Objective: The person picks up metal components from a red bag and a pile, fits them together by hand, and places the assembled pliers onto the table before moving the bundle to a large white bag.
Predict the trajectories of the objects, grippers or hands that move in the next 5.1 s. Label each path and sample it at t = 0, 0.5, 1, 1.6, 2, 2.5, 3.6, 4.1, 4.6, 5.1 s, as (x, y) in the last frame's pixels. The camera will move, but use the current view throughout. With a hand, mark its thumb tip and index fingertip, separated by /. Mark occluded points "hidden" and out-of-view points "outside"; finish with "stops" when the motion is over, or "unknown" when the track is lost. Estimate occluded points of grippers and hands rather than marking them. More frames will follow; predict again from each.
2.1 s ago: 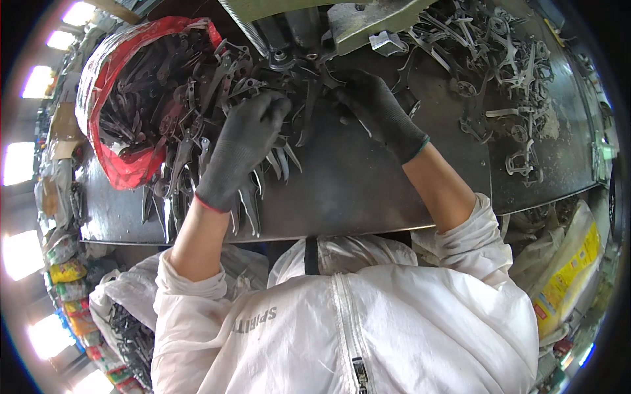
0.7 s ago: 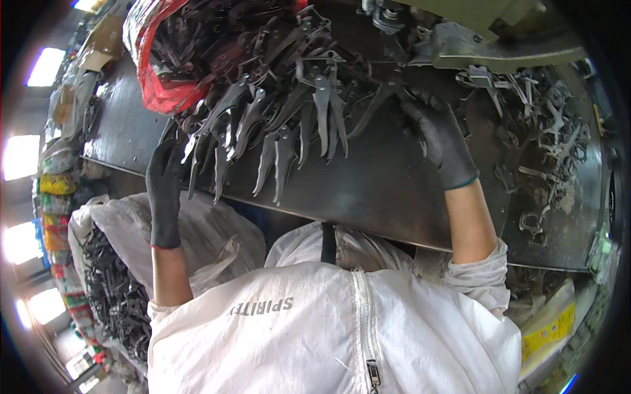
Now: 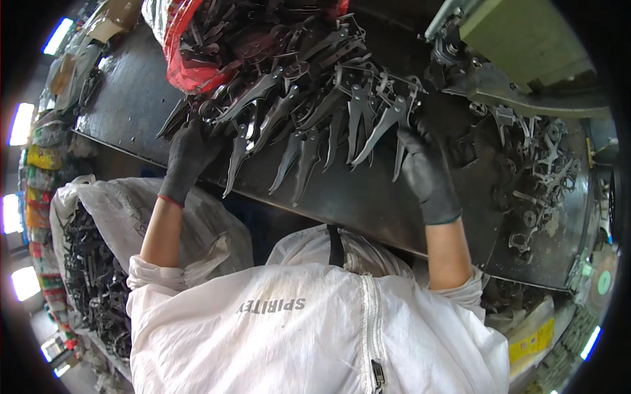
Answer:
assembled metal pliers: (398, 111) (387, 123) (380, 124) hidden hidden hidden hidden hidden hidden hidden
large bundle of pliers: (301, 123) (295, 124) (293, 125) (284, 121) (287, 125) (287, 119) (339, 134) (320, 146) hidden hidden
left hand: (222, 135)/(203, 125) (223, 117)/(213, 97) (216, 114)/(210, 101) (233, 121)/(240, 107) (224, 121)/(231, 129) (219, 119)/(238, 113) (290, 151)/(292, 138) (265, 200)/(300, 203) unknown
right hand: (397, 138)/(400, 119) (378, 131)/(381, 115) (379, 127)/(372, 121) (330, 124)/(345, 99) (339, 125)/(355, 96) (348, 120)/(351, 106) (390, 164)/(370, 153) (397, 198)/(409, 171) unknown

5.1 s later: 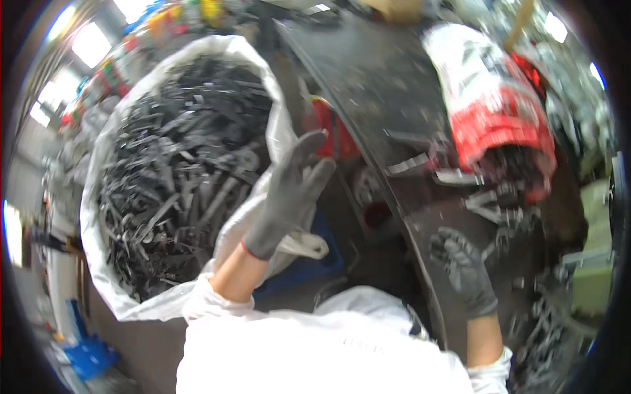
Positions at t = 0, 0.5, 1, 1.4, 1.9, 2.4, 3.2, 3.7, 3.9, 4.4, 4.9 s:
small bundle of pliers: (498, 202) (498, 202) (498, 202) (504, 200) (511, 220) (431, 119) hidden hidden hidden hidden hidden
dark metal plier handle: hidden hidden hidden hidden hidden hidden hidden hidden hidden (503, 224) (523, 280)
metal plier frame with disc: hidden hidden hidden hidden hidden hidden hidden (527, 329) (529, 328) (535, 300) (536, 289)
left hand: (324, 165)/(316, 137) (410, 157)/(418, 140) (437, 175)/(435, 172) (485, 184)/(486, 180) (500, 219)/(499, 227) (429, 197)/(423, 169) (447, 230)/(458, 233) (501, 187)/(506, 168) (498, 178)/(498, 159) (507, 231)/(501, 229) (529, 276)/(522, 276)
right hand: (450, 245)/(440, 233) (484, 282)/(491, 274) (511, 250)/(521, 247) (521, 207)/(523, 206) (526, 227)/(529, 221) (536, 167)/(528, 121) (484, 314)/(482, 298) (498, 336)/(499, 325) (517, 340)/(527, 330) (527, 315)/(532, 308) (530, 295)/(532, 289)

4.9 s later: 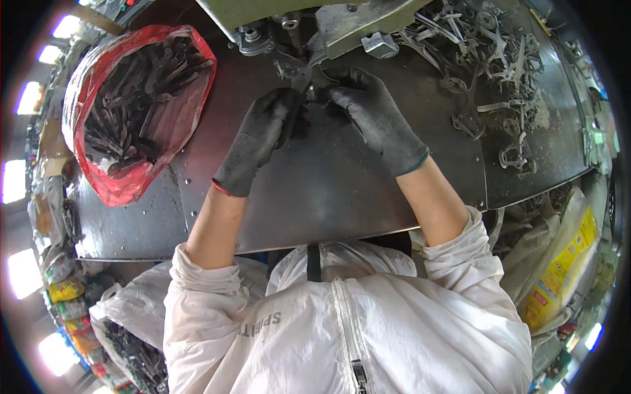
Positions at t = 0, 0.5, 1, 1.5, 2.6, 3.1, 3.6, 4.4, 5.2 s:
dark metal plier handle: (294, 103) (279, 108) (266, 122) (275, 109) (257, 177) stops
metal plier frame with disc: (320, 77) (306, 78) (304, 93) (308, 87) (265, 163) stops
dark metal plier handle: hidden hidden hidden hidden (274, 110) (288, 105) (285, 115) (305, 126) (278, 158)
metal plier frame with disc: hidden hidden hidden hidden (393, 49) (322, 86) (321, 90) (326, 100) (295, 153)
dark metal plier handle: hidden hidden hidden hidden hidden hidden (182, 126) (226, 103) (279, 100)
left hand: (289, 93)/(298, 94) (288, 91)/(299, 95) (199, 113)/(203, 96) (160, 132)/(158, 114) (275, 112)/(282, 115) (290, 85)/(299, 86) (250, 102)/(255, 88) (221, 116)/(219, 103) (276, 109)/(282, 113)
right hand: (328, 90)/(323, 81) (325, 91)/(320, 77) (322, 95)/(318, 84) (324, 98)/(322, 83) (403, 59)/(400, 30) (321, 91)/(313, 78) (321, 99)/(319, 85) (330, 106)/(324, 99) (395, 38)/(397, 28)

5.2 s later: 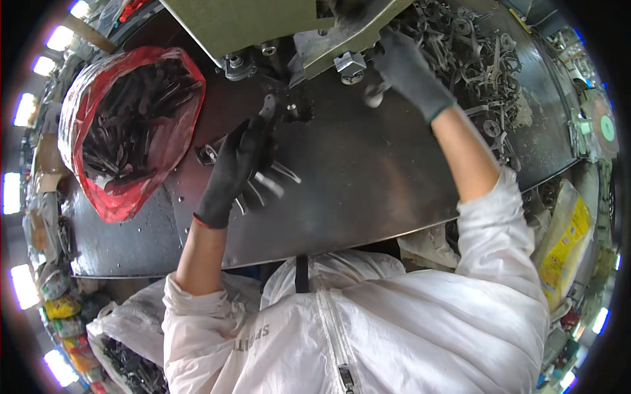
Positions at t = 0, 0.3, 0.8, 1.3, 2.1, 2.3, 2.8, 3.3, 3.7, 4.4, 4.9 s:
dark metal plier handle: (264, 120) (275, 115) (280, 129) (275, 137) (258, 142) (258, 183) hidden hidden hidden hidden hidden
metal plier frame with disc: (380, 57) (303, 98) (308, 107) (299, 109) (283, 120) hidden hidden hidden hidden hidden hidden
metal plier frame with disc: (377, 92) (332, 177) (337, 197) stops
dark metal plier handle: hidden hidden hidden hidden (153, 137) (146, 132) (253, 130) (272, 119) (266, 133) (282, 141) (250, 190)
metal plier frame with disc: hidden hidden hidden hidden hidden (299, 79) (318, 84) (292, 100) (296, 112) (302, 117) hidden
dark metal plier handle: hidden hidden hidden hidden hidden hidden hidden hidden hidden (215, 145) (253, 128)
left hand: (261, 129)/(267, 132) (271, 115)/(277, 112) (223, 106)/(221, 103) (152, 130)/(151, 116) (142, 131)/(154, 121) (152, 138)/(158, 114) (263, 142)/(264, 136) (275, 113)/(278, 113) (188, 122)/(179, 119) (207, 142)/(219, 119) (265, 141)/(262, 139)
right hand: (370, 54)/(373, 44) (311, 104)/(305, 99) (308, 115)/(303, 110) (301, 116)/(298, 108) (289, 129)/(285, 116) (299, 108)/(293, 91) (328, 93)/(327, 82) (303, 111)/(301, 103) (301, 111)/(300, 107) (303, 121)/(304, 120) (345, 62)/(344, 58)

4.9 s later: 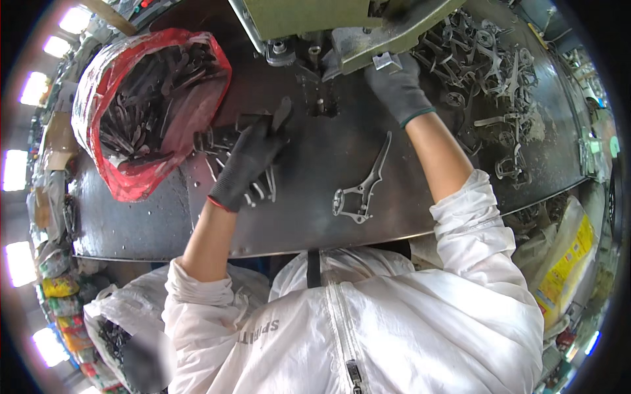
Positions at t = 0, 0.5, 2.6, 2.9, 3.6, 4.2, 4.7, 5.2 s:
metal plier frame with disc: (365, 187) (365, 187) (365, 187) (363, 194) (330, 93) (331, 102) (323, 113) (319, 104)
dark metal plier handle: (280, 118) (301, 109) hidden hidden (267, 177) stops
metal plier frame with disc: (380, 64) (336, 92) (321, 105) hidden hidden (249, 144) stops
dark metal plier handle: hidden hidden (287, 121) (271, 126) (301, 111) (306, 125) (313, 138) (289, 131)
left hand: (293, 131)/(289, 129) (299, 103)/(300, 100) (269, 146)/(280, 126) (274, 122)/(284, 124) (306, 100)/(313, 104) (191, 115)/(186, 113) (137, 159)/(138, 151) (158, 116)/(154, 101)
right hand: (374, 64)/(372, 60) (346, 98)/(341, 93) (324, 114)/(319, 104) (391, 183)/(363, 168) (336, 99)/(332, 87) (339, 108)/(336, 105) (325, 116)/(323, 117) (337, 109)/(330, 91)

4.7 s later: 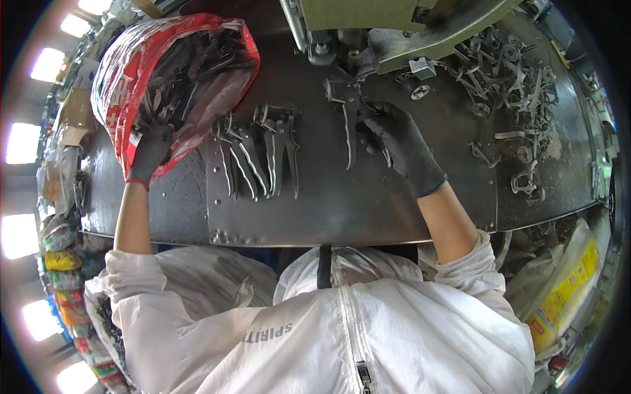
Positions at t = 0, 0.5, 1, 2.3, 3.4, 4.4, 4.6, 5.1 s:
metal plier frame with disc: (365, 110) (368, 99) (341, 108) hidden hidden hidden hidden hidden
dark metal plier handle: (350, 133) (329, 123) hidden hidden hidden hidden hidden hidden
dark metal plier handle: hidden (181, 75) (395, 109) (337, 107) hidden hidden hidden hidden
metal plier frame with disc: hidden hidden hidden (371, 107) (369, 114) (291, 121) stops
dark metal plier handle: hidden hidden (283, 75) (283, 75) (345, 110) (344, 101) (345, 98) (344, 119)
metal plier frame with disc: hidden hidden hidden hidden hidden (385, 91) (373, 89) (371, 101)
left hand: (165, 131)/(167, 123) (198, 89)/(195, 73) (401, 135)/(400, 127) (339, 110)/(345, 113) (326, 139)/(324, 118) (346, 98)/(347, 95) (349, 93)/(352, 98) (245, 55)/(232, 30)
right hand: (364, 114)/(361, 115) (378, 109)/(373, 90) (439, 51)/(443, 47) (367, 116)/(370, 105) (371, 119)/(369, 104) (388, 93)/(381, 83) (374, 97)/(372, 86) (375, 108)/(370, 99)

